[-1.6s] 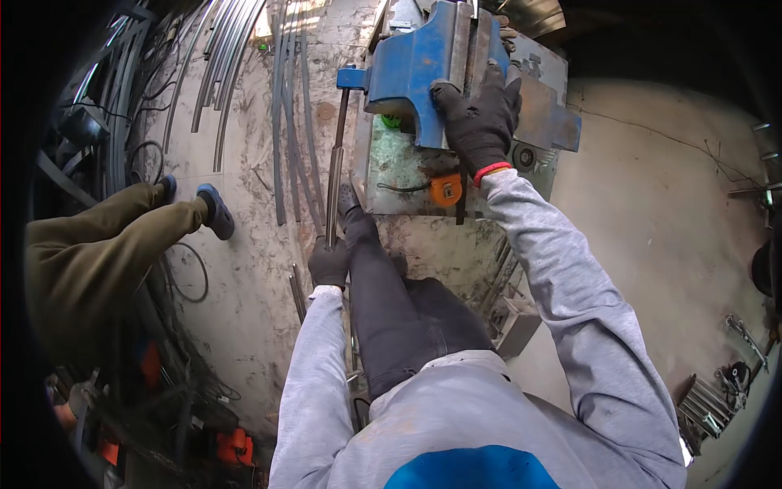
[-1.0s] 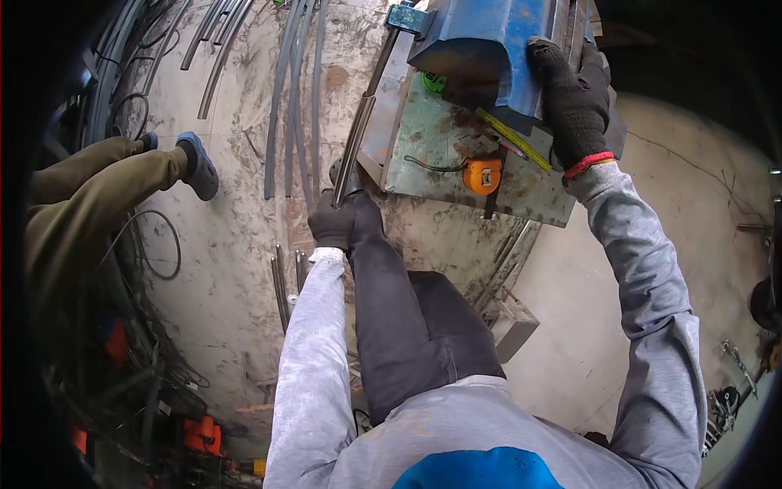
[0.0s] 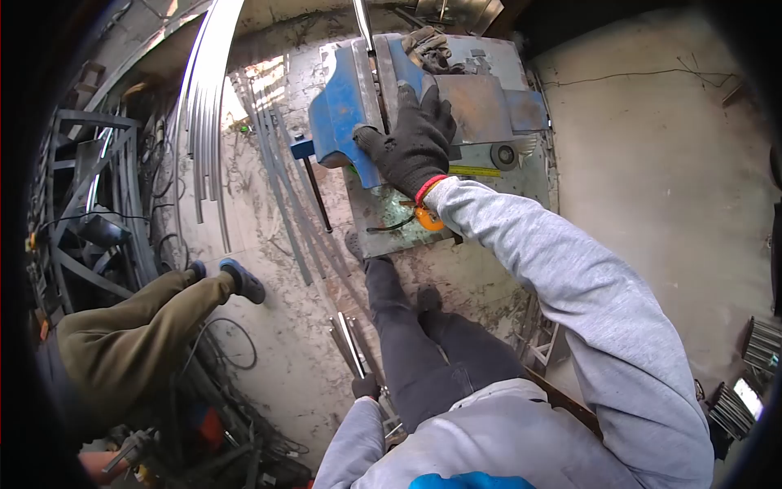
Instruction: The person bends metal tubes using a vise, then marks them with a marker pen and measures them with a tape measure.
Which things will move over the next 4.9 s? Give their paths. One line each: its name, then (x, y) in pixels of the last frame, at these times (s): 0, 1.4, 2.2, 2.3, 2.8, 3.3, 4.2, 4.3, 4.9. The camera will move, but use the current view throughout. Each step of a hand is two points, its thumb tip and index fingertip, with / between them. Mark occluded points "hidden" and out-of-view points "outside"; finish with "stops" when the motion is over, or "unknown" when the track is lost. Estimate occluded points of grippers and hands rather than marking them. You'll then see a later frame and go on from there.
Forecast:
short steel pipe: (353, 351) (221, 61) (273, 43) (268, 28) (266, 6) (271, 18) (210, 122) (216, 138) (301, 273)
vise handle bar: (316, 192) (316, 192) (299, 133) (289, 100) (285, 81) (290, 71) (265, 105) (252, 147) (339, 302)
left hand: (370, 371)/(370, 374) (196, 14)/(203, 18) outside/(278, 0) outside outside outside (115, 117)/(189, 103) (121, 113)/(185, 99) (264, 309)/(263, 289)
right hand: (365, 132)/(413, 86) (324, 245)/(322, 236) (307, 199)/(309, 189) (292, 188)/(294, 164) (326, 139)/(347, 94) (361, 122)/(368, 91) stops

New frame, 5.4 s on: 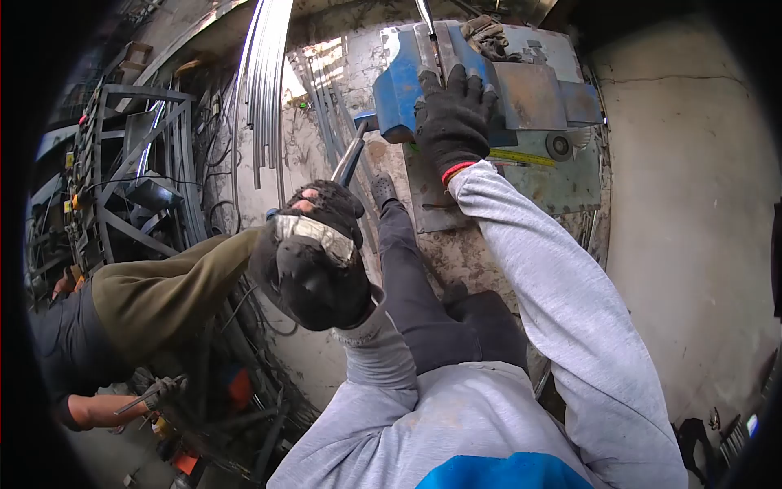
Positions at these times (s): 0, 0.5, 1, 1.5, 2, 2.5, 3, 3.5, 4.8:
short steel pipe: (343, 172) (313, 43) (339, 17) (364, 64) (381, 158) (386, 196) (375, 197) (397, 201) hidden
vise handle bar: (360, 132) (342, 22) (347, 39) (359, 83) (371, 138) (378, 154) (370, 140) (370, 140) hidden
left hand: (264, 270)/(275, 237) (231, 92)/(245, 67) outside (368, 13)/(365, 22) (388, 153)/(389, 155) (399, 200)/(397, 201) (377, 216)/(371, 222) (374, 218)/(372, 220) (290, 76)/(332, 67)
right hand: (421, 102)/(428, 69) (428, 109)/(415, 82) (418, 101)/(416, 80) (429, 113)/(424, 102) (430, 116)/(423, 98) (426, 109)/(423, 91) (417, 108)/(413, 83) (419, 110)/(415, 84) (420, 101)/(416, 81)

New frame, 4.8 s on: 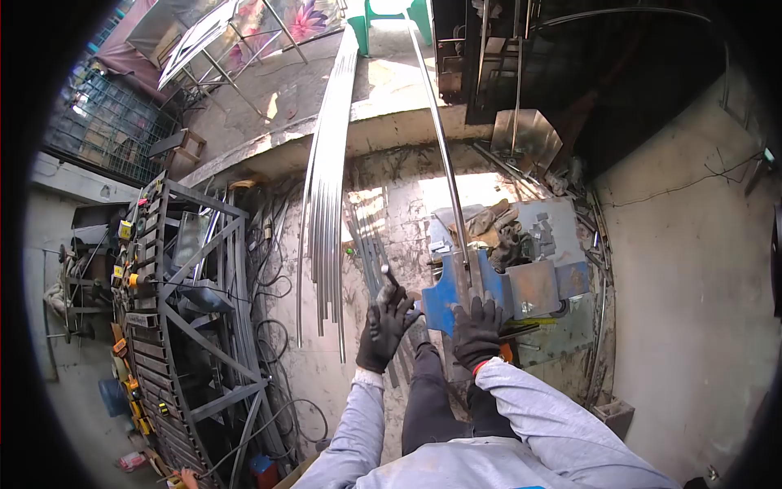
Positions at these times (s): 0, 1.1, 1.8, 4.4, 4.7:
long steel tube: (437, 128) (415, 91) (454, 363) hidden hidden
left hand: (375, 301)/(400, 288) (432, 188)/(432, 196) outside unknown
right hand: (458, 321)/(456, 306) (458, 325)/(456, 308) (435, 310)/(425, 324) unknown

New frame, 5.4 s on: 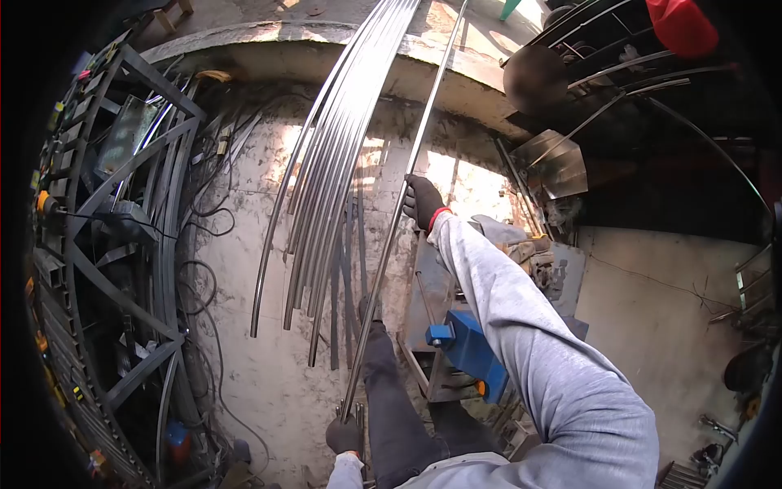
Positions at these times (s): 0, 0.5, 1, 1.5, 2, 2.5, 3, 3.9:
long steel tube: (409, 177) (424, 139) (467, 148) (490, 105) stops
long steel tube: hidden hidden hidden (329, 240) (329, 240) (351, 156) (329, 141) (339, 223)
left hand: (349, 415)/(346, 422) (418, 223)/(413, 223) (481, 170)/(475, 172) (325, 353)/(322, 354) (314, 362)/(303, 361) (319, 341)/(314, 343) (279, 378)/(278, 393) (311, 485)/(310, 477)
right hand: (405, 177)/(404, 182) (501, 322)/(509, 295) (510, 317)/(514, 300) (505, 317)/(511, 297) (499, 318)/(506, 298) (504, 321)/(512, 301) (501, 322)/(511, 298) (297, 325)/(303, 328)

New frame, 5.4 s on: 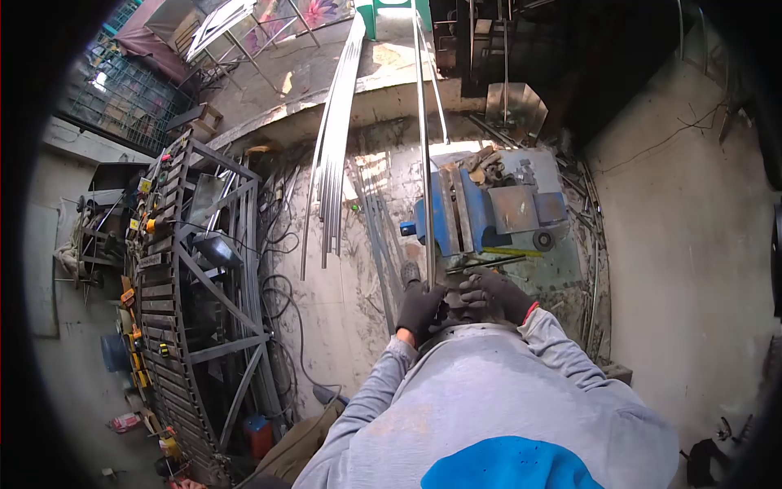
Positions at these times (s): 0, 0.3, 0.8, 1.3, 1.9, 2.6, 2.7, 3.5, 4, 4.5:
vise handle bar: hidden hidden hidden hidden hidden hidden hidden (402, 238) (404, 248) (403, 205)
long steel tube: (424, 147) (452, 159) (458, 174) (450, 175) (452, 211) (452, 211) (452, 211) (452, 211) (452, 193) (449, 188)
marker pen: hidden hidden hidden hidden (512, 276) (509, 277) (508, 277) (504, 305) (468, 287) (467, 287)
left hand: (443, 290)/(443, 297) (468, 289)/(467, 289) (469, 276)/(475, 276) (455, 275)/(460, 275) (376, 328)/(385, 326) (387, 339)/(394, 340) (386, 343)/(391, 346) (412, 243)/(411, 225) (417, 250)/(416, 255) (400, 195)/(403, 194)
right hand: (473, 279)/(462, 275) (484, 290)/(474, 287) (477, 272)/(464, 282) (504, 270)/(495, 272) (526, 344)/(527, 347) (518, 282)/(523, 279) (517, 278)/(522, 278) (496, 300)/(491, 299) (457, 287)/(453, 281) (458, 288)/(453, 283)

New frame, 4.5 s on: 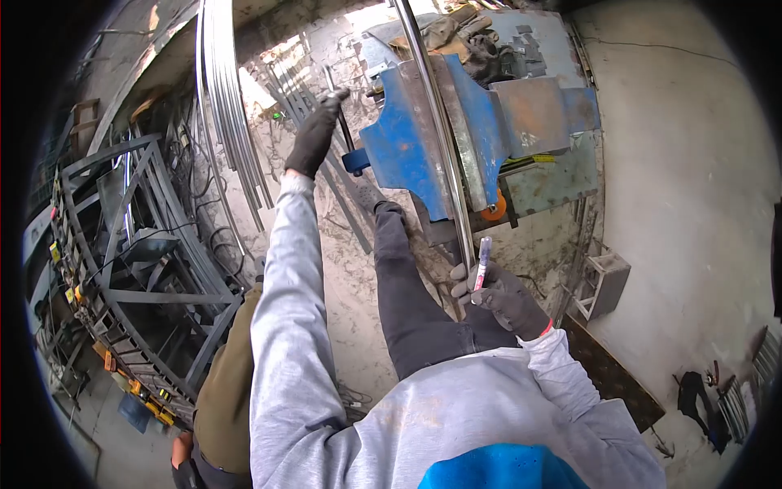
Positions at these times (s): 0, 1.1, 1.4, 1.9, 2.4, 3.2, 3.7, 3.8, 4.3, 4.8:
vise handle bar: (341, 119) (391, 219) (391, 219) (391, 219) (391, 219) (391, 219) (391, 219) (391, 219) (391, 219) hidden
long steel tube: (437, 110) (523, 176) (523, 176) (523, 176) (523, 176) (523, 176) (523, 176) (523, 176) (507, 76) hidden
marker pen: (481, 267) (508, 256) (494, 335) (497, 376) (536, 348) (654, 283) (575, 276) (575, 277) hidden hidden
left hand: (332, 113)/(337, 105) (536, 327)/(527, 302) (528, 382)/(553, 365) (524, 445)/(524, 397) (548, 400)/(554, 370) (557, 372)/(548, 353) (420, 320)/(426, 305) (434, 300)/(438, 284) (493, 329)/(501, 331) outside
right hand: (476, 295)/(463, 274) (523, 325)/(517, 305) (582, 313)/(569, 288) (597, 399)/(573, 391) (584, 409)/(571, 388) (666, 328)/(665, 323) (602, 275)/(599, 264) (590, 284)/(586, 274) (574, 302)/(550, 299) unknown

